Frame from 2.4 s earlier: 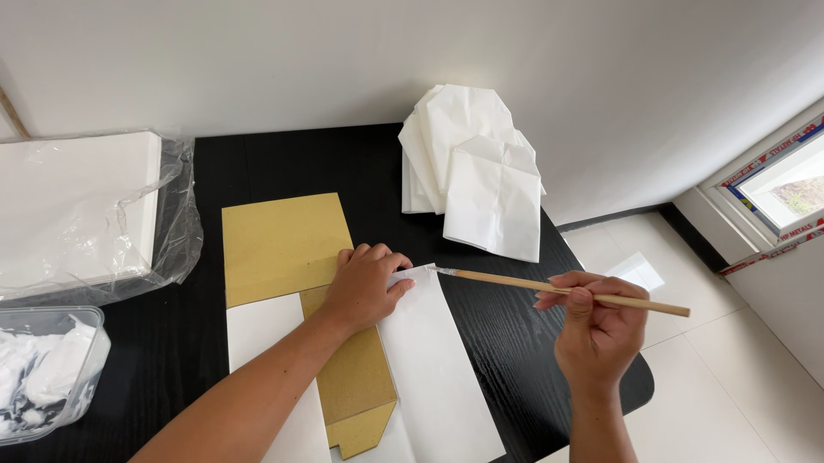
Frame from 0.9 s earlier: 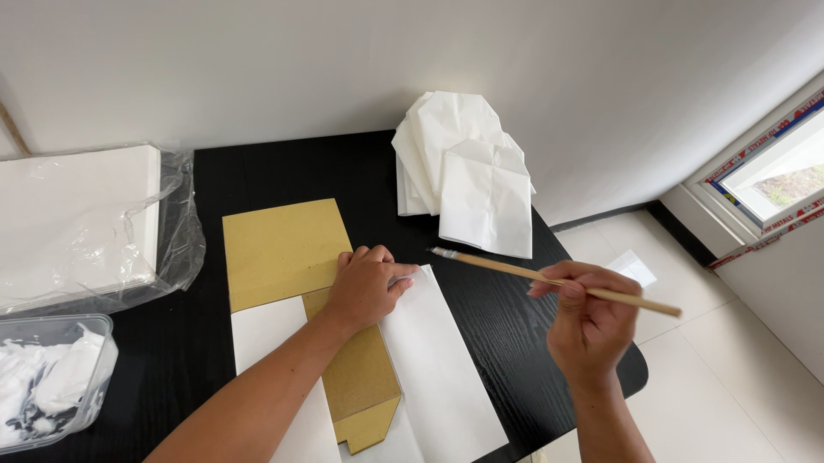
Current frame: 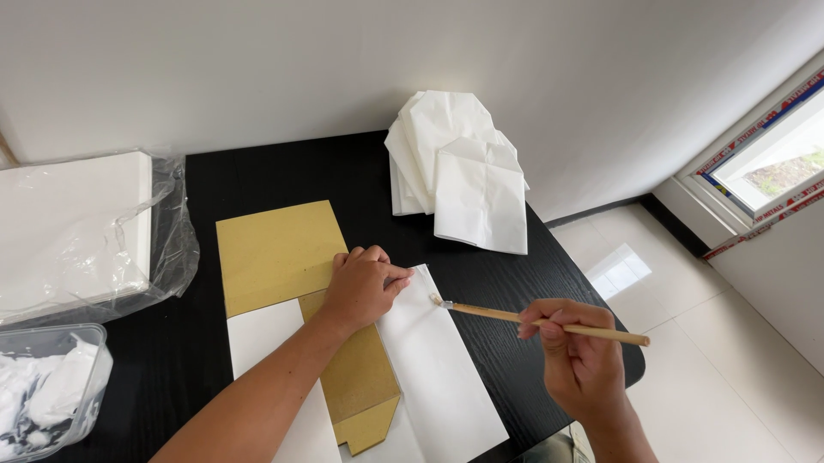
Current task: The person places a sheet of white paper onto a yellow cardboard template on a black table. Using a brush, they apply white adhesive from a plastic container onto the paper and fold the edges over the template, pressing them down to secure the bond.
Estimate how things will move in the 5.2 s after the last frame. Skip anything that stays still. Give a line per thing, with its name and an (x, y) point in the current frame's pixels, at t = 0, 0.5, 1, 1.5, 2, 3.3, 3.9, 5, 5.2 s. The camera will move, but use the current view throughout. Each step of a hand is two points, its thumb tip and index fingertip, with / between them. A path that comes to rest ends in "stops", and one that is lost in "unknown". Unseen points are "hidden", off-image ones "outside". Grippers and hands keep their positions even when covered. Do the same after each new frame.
wooden glue brush: (541, 322) (583, 336) (543, 333) (538, 346) (577, 363) (591, 352) (580, 356) (582, 362) (585, 364)
right hand: (550, 325)/(554, 322) (622, 338)/(625, 347) (537, 332)/(546, 328) (527, 344)/(532, 341) (560, 359)/(564, 355) (574, 347)/(579, 343) (562, 354)/(565, 346) (567, 361)/(571, 351) (568, 363)/(576, 354)

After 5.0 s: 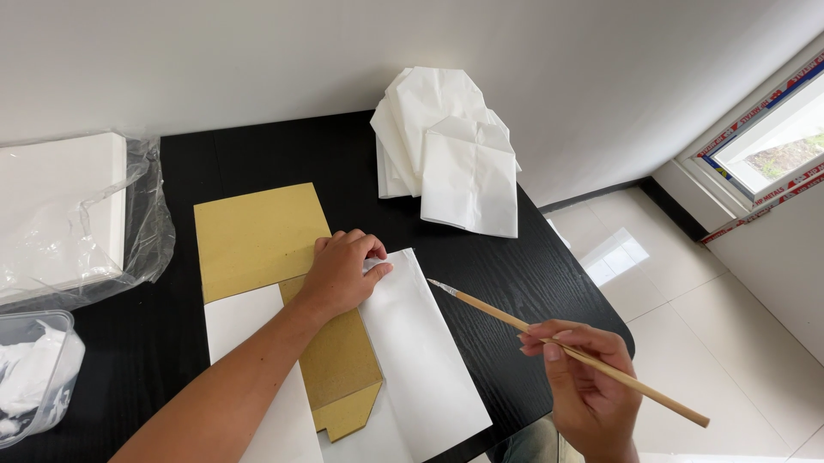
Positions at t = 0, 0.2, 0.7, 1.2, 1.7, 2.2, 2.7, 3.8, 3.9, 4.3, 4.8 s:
wooden glue brush: (566, 350) (570, 351) (585, 358) (582, 362) (546, 345) (555, 357) (557, 336) (628, 358) (604, 348) (294, 287) outside
white paper sheet: (348, 374) (347, 374) (349, 373) (349, 372) (349, 372) (349, 374) (348, 374) (347, 373) (351, 372) (373, 349) (383, 348)
left hand: (389, 267)/(383, 262) (386, 264)/(385, 254) (384, 257)/(381, 265) (380, 256)/(381, 268) (385, 258)/(380, 267) (384, 260)/(385, 264) (384, 260)/(385, 263) (384, 260)/(384, 263) (383, 259)/(384, 259) (406, 269)/(394, 257) (384, 260)/(392, 269)
right hand: (552, 348)/(556, 338) (553, 350)/(560, 341) (560, 351)/(573, 348) (558, 353)/(571, 350) (522, 343)/(528, 337) (531, 355)/(536, 345) (530, 331)/(536, 325) (587, 346)/(577, 353) (592, 336)/(610, 341) (284, 274)/(280, 276) outside

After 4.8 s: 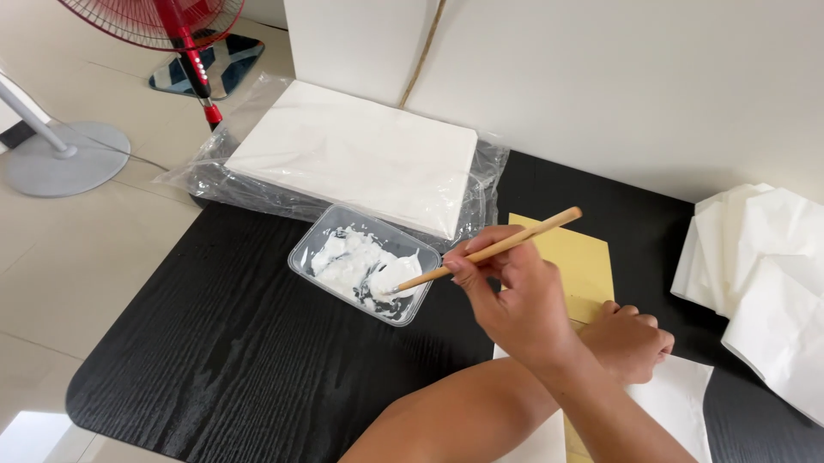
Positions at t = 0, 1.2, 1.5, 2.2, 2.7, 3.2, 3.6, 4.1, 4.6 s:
wooden glue brush: (483, 253) outside outside outside outside outside outside outside outside
white paper sheet: (603, 431) (569, 432) (571, 432) (568, 430) (568, 432) (563, 432) stops
left hand: (651, 354)/(652, 366) (667, 399)/(654, 350) (669, 402)/(654, 349) (668, 402)/(653, 349) (667, 402)/(676, 343) (664, 399)/(663, 341) stops
right hand: (452, 263)/(472, 252) outside outside outside outside outside outside outside outside

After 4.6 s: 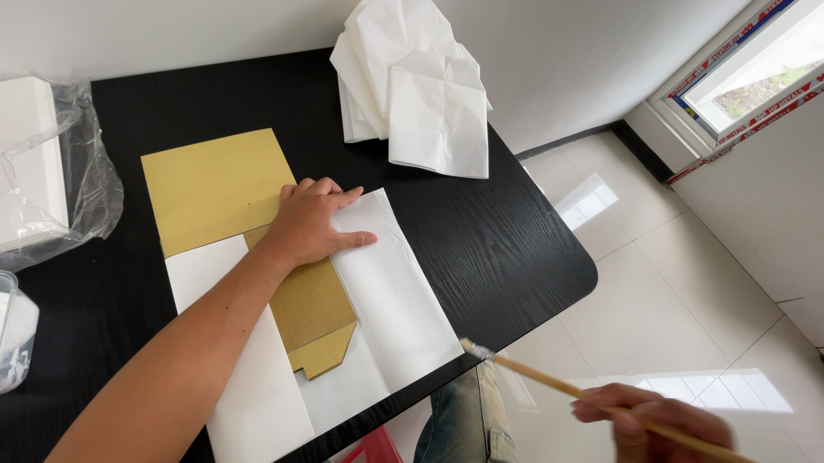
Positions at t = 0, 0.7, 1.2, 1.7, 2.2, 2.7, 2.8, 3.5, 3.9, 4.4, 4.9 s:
wooden glue brush: (615, 410) (595, 406) (605, 421) (630, 435) (549, 333) (577, 376) (591, 394) (595, 385) (612, 371) (49, 221) (9, 245)
white paper sheet: (317, 323) (313, 321) (312, 321) (312, 320) (320, 318) (318, 320) (319, 319) (317, 323) (322, 320) (347, 309) (347, 315)
left hand: (375, 238)/(362, 190) (374, 237)/(360, 189) (375, 236)/(359, 190) (374, 235)/(358, 190) (375, 235)/(357, 189) (373, 235)/(356, 190) (373, 234)/(357, 188) (374, 235)/(358, 191) (369, 222)/(360, 193) (351, 205)/(354, 200) (349, 209)/(357, 198)
right hand: (625, 409)/(614, 438) (628, 405)/(619, 402) (650, 429)/(639, 428) (611, 409)/(611, 423) (537, 329)/(538, 332) (553, 364)/(559, 373) (563, 376)/(570, 388) (563, 368)/(570, 377) (724, 423)/(687, 377) (1, 183)/outside outside/(76, 207)

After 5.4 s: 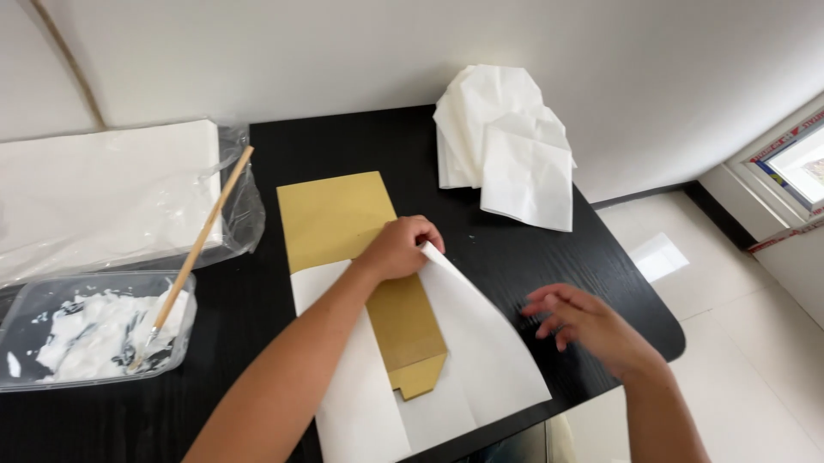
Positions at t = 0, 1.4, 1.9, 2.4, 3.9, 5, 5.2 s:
white paper sheet: (406, 354) (374, 367) (383, 362) (383, 361) (386, 362) stops
left hand: (427, 253)/(440, 251) (341, 348)/(330, 291) (351, 346)/(327, 296) (354, 378)/(328, 294) (381, 365)/(337, 291) (352, 333)/(333, 284) (343, 332)/(336, 284)
right hand: (551, 299)/(531, 301) (406, 230)/(417, 256) (402, 258)/(397, 260) (385, 256)/(387, 265) (373, 248)/(372, 247) (381, 369)/(385, 311) (360, 346)/(357, 294)

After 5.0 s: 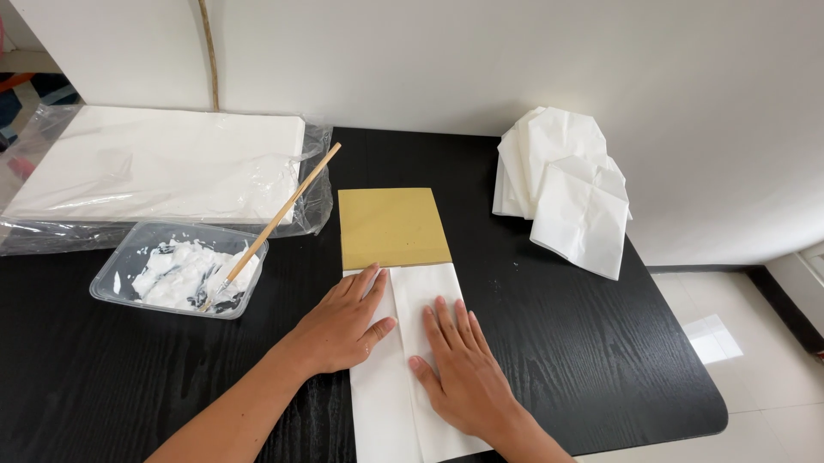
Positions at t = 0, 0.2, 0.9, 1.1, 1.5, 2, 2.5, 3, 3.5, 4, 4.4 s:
left hand: (393, 321)/(383, 275) (385, 319)/(386, 275) (388, 307)/(392, 276) (390, 304)/(392, 276) (398, 334)/(392, 271) (387, 320)/(387, 266) (383, 317)/(387, 269) (384, 316)/(388, 269) (375, 316)/(390, 270) stops
right hand: (413, 360)/(427, 309) (398, 334)/(404, 288) outside/(374, 371) outside/(361, 429) (417, 461)/(450, 381) (397, 383)/(440, 336) (401, 341)/(421, 334) (395, 332)/(423, 333) (396, 326)/(419, 327) (398, 320)/(419, 321) (406, 318)/(424, 318)

